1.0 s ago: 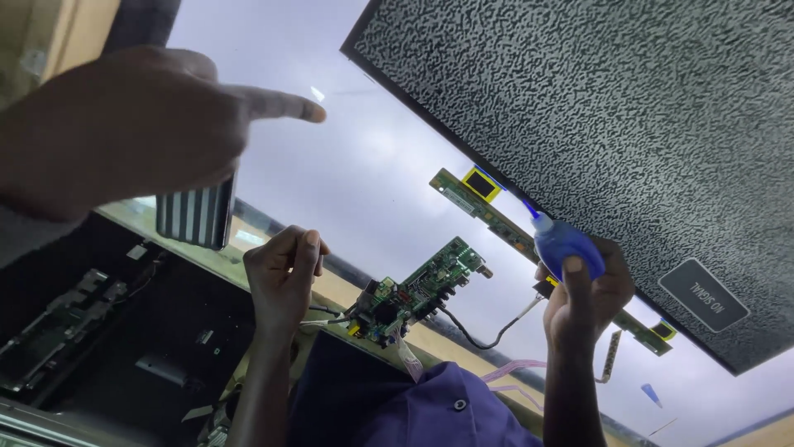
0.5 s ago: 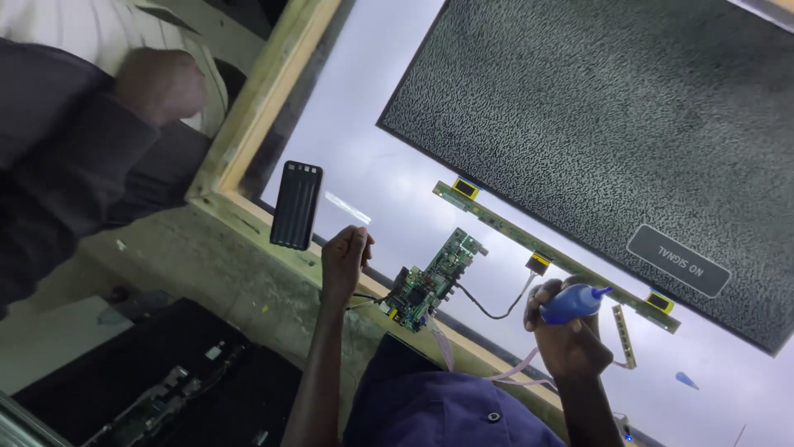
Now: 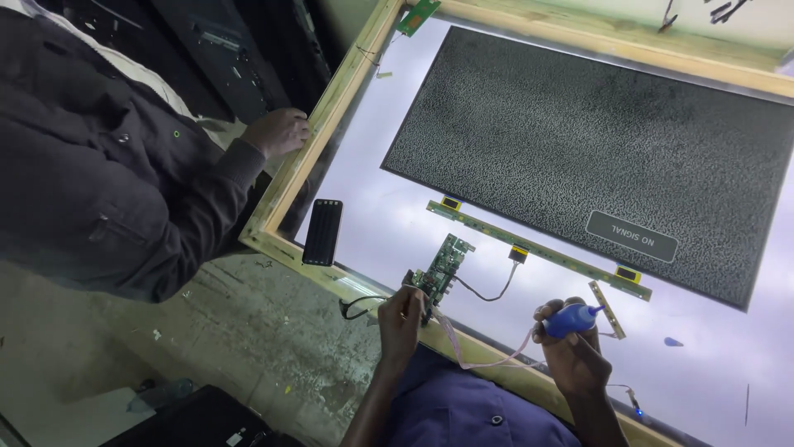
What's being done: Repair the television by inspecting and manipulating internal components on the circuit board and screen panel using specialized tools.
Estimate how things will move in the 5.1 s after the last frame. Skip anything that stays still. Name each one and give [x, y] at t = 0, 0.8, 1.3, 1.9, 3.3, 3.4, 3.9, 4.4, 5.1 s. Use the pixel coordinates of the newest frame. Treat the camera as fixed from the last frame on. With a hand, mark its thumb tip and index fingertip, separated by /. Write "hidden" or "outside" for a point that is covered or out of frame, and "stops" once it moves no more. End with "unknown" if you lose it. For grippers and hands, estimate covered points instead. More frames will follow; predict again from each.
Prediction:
blue squeeze bottle with nozzle: [571, 320] [554, 345] [550, 349] [548, 348] [500, 345] [498, 345] [491, 346] [489, 343] [500, 344]
left hand: [418, 293]/[425, 307] [485, 348]/[478, 363] [481, 349]/[475, 366] [479, 347]/[471, 364] [499, 364]/[493, 345] [500, 363]/[492, 344] [499, 359]/[490, 344] [496, 354]/[492, 343] [507, 358]/[504, 336]
right hand: [569, 335]/[565, 306] [555, 364]/[548, 335] [552, 367]/[544, 337] [549, 368]/[541, 337] [498, 359]/[496, 334] [498, 358]/[492, 332] [500, 361]/[488, 330] [591, 335]/[592, 323] [654, 326]/[654, 322]

